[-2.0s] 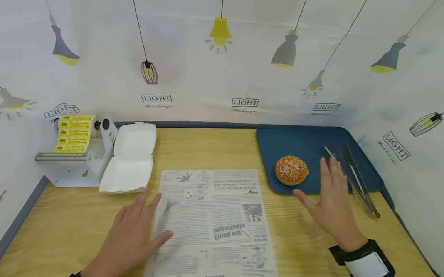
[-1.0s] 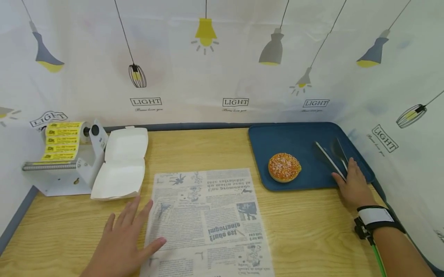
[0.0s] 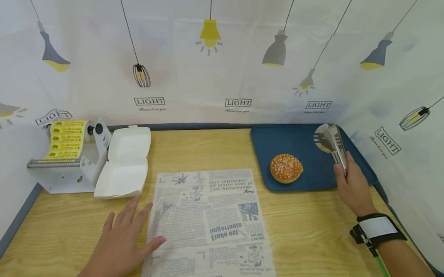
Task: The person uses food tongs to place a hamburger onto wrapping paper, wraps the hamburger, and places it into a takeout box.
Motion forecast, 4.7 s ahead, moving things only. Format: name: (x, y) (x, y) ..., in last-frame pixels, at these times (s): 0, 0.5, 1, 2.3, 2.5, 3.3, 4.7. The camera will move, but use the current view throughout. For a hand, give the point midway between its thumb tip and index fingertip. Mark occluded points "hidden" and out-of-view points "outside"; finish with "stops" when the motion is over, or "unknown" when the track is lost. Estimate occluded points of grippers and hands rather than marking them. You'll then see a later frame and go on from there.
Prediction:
metal food tongs: (338, 154) (311, 173) (309, 177) (249, 207) (236, 214) (235, 219) (338, 170)
sesame bun hamburger: (287, 168) (287, 168) (286, 168) (221, 201) (210, 212) (210, 217) (210, 217)
right hand: (337, 157) (316, 176) (312, 180) (257, 206) (244, 213) (243, 217) (336, 167)

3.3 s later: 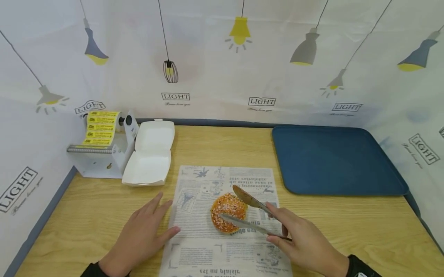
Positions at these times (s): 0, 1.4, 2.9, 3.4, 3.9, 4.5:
metal food tongs: (257, 216) (366, 176) (370, 185) stops
left hand: (178, 211) (178, 213) (229, 178) (226, 181) (222, 184) (245, 168)
right hand: (264, 216) (364, 173) (260, 239) (264, 233) (267, 224) (268, 224)

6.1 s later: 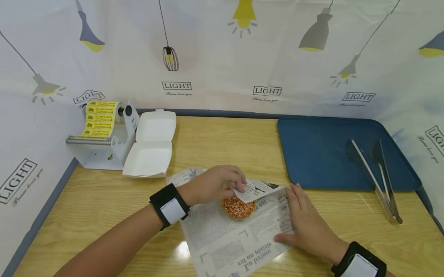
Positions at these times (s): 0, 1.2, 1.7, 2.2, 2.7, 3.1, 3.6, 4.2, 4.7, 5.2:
newsprint-pattern wrapping paper: (235, 220) (237, 218) (237, 218) (237, 219) (237, 218) (237, 218) (237, 218) (237, 206) stops
left hand: (238, 191) (240, 210) (239, 209) (239, 208) (239, 208) (236, 210) (237, 210) (237, 217) (240, 184) (239, 185)
right hand: (277, 208) (283, 210) (260, 226) (242, 248) (243, 240) (249, 239) (251, 241) (269, 217) (271, 213) (274, 210)

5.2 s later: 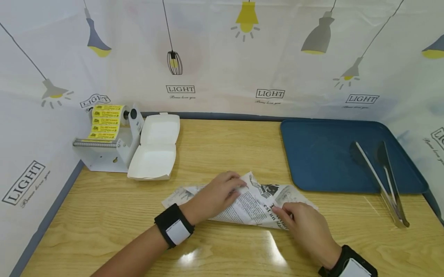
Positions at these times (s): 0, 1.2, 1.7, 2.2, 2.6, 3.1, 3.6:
left hand: (243, 187) (247, 201) stops
right hand: (278, 212) (252, 187) unknown

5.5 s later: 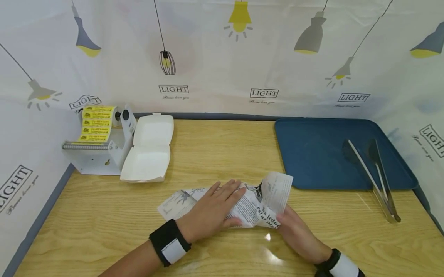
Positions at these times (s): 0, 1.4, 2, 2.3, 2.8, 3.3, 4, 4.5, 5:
newsprint-pattern wrapping paper: (244, 205) (240, 203) (238, 203) (239, 203) (240, 205) (238, 206) (236, 205) stops
left hand: (244, 201) (242, 191) (243, 196) (242, 196) (238, 192) (234, 193) stops
right hand: (267, 196) (242, 196) (243, 196) (243, 196) (245, 198) (259, 223) (255, 227) (256, 206) (256, 238)

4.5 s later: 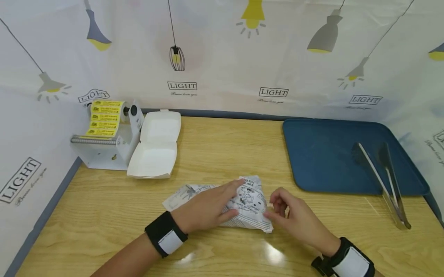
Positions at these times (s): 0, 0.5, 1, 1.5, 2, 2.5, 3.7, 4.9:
newsprint-pattern wrapping paper: (241, 205) (241, 205) (245, 206) (244, 206) (242, 206) (234, 206) (226, 205) (245, 208)
left hand: (241, 193) (239, 194) (240, 203) (243, 194) (241, 199) (218, 181) (181, 188) (242, 198)
right hand: (264, 207) (263, 239) (266, 184) (250, 180) (248, 183) (246, 189) (245, 189) (245, 195)

